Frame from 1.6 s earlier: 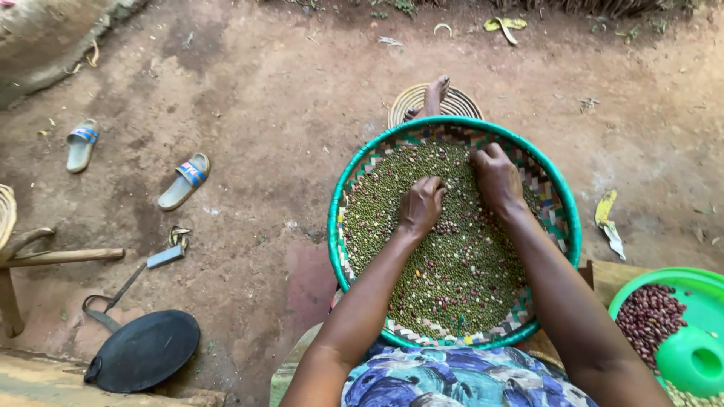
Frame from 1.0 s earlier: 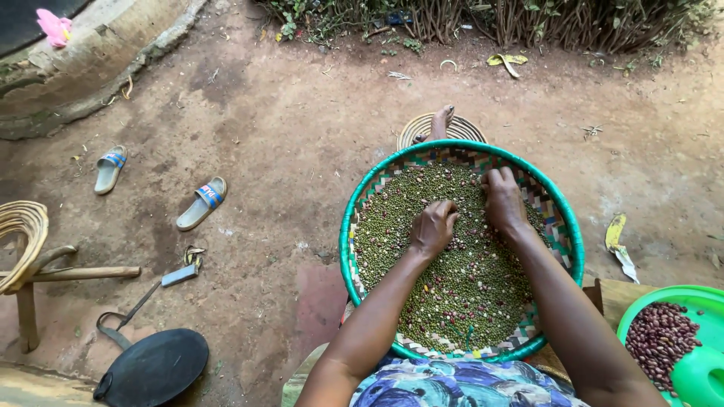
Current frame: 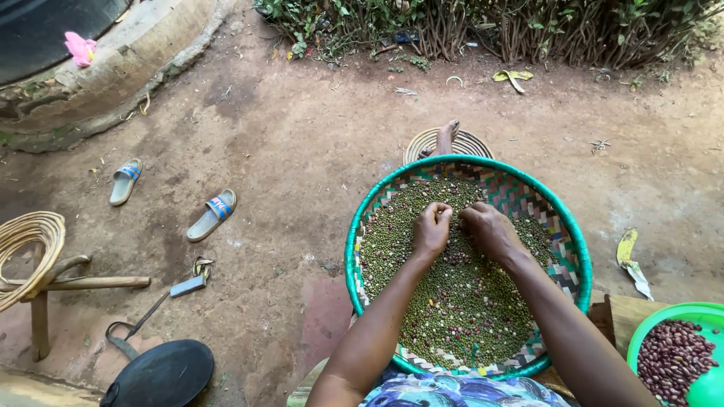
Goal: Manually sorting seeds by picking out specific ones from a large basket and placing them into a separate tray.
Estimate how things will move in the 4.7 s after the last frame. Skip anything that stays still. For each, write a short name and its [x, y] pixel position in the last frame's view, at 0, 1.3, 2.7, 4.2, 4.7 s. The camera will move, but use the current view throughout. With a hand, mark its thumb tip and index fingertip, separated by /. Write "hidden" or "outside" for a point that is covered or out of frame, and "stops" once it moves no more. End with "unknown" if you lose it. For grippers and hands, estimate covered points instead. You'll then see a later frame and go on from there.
left hand: [450, 213]/[451, 212] [438, 221]/[448, 211] [434, 200]/[444, 214] [465, 221]/[465, 221] [454, 208]/[447, 217]
right hand: [460, 221]/[462, 220] [459, 226]/[460, 225] [463, 231]/[459, 226] [469, 215]/[452, 213] [471, 208]/[468, 206]

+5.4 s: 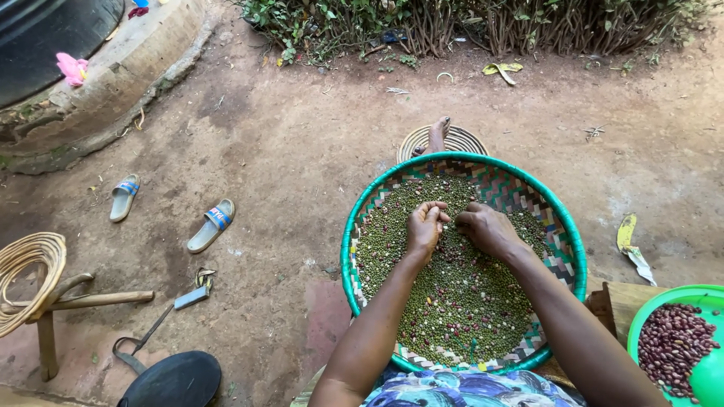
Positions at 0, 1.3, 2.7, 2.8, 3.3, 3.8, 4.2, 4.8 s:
left hand: [437, 208]/[445, 206] [450, 224]/[445, 212] [454, 230]/[452, 227] [458, 233]/[456, 224] [459, 231]/[456, 230] [465, 241]/[461, 239] [454, 229]/[452, 228] [460, 236]/[457, 235]
right hand: [457, 230]/[458, 222] [455, 235]/[458, 231] [463, 239]/[465, 235] [466, 232]/[467, 230] [469, 226]/[464, 223] [478, 218]/[476, 211] [464, 227]/[464, 228] [465, 226]/[467, 221]

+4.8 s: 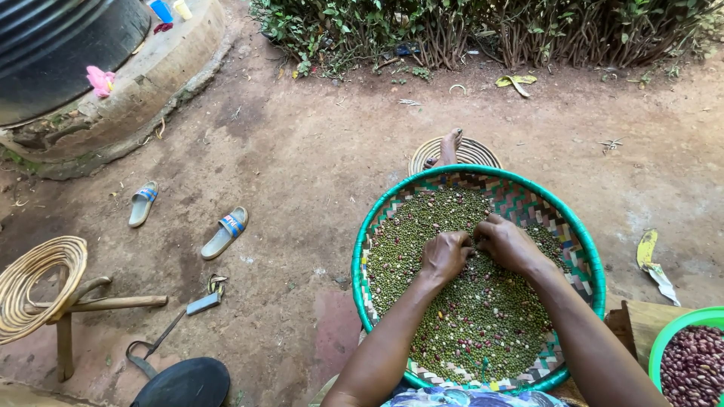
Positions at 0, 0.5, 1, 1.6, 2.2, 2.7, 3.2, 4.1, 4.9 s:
left hand: [472, 251]/[469, 250] [474, 246]/[471, 244] [472, 250]/[469, 246] [462, 215]/[460, 225] [450, 228]/[456, 221] [453, 226]/[460, 222] [448, 218]/[457, 221] [438, 217]/[443, 220] [361, 258]/[369, 259]
right hand: [477, 241]/[479, 236] [485, 228]/[484, 230] [485, 241]/[483, 242] [486, 217]/[485, 217] [489, 247]/[493, 232] [486, 221]/[476, 212] [479, 291]/[480, 284] [438, 276]/[433, 247] [534, 269]/[556, 227]

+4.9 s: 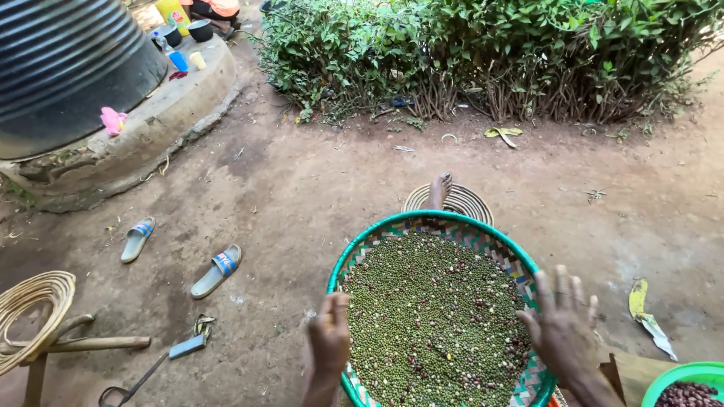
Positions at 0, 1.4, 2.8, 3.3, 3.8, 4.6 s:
large woven basket with green rim: [443, 326] [438, 375] [446, 329] [432, 347] [454, 331] [465, 328]
left hand: [346, 300]/[355, 301] [324, 365]/[318, 383] [357, 355]/[357, 359] [335, 362]/[326, 370] [356, 352]/[354, 361] [400, 327]/[398, 310]
right hand: [515, 315]/[534, 274] [560, 337]/[567, 294] unknown

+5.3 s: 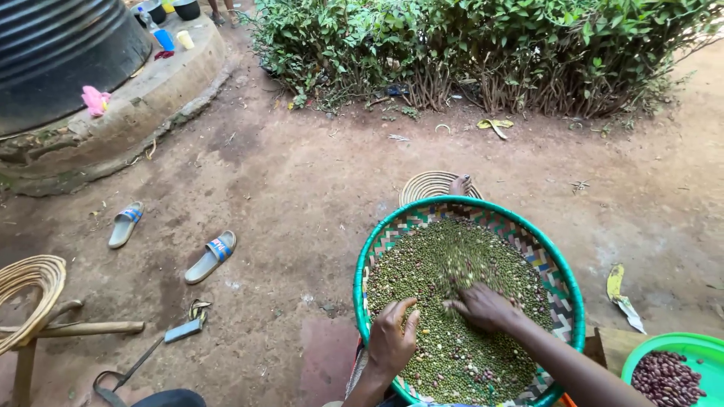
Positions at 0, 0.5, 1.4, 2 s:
left hand: [416, 312]/[415, 299] [432, 352]/[428, 345] [438, 315]/[422, 331] [443, 329]/[441, 322]
right hand: [445, 305]/[448, 275] [457, 389]/[448, 357] [448, 359]/[447, 349] [450, 354]/[433, 338]

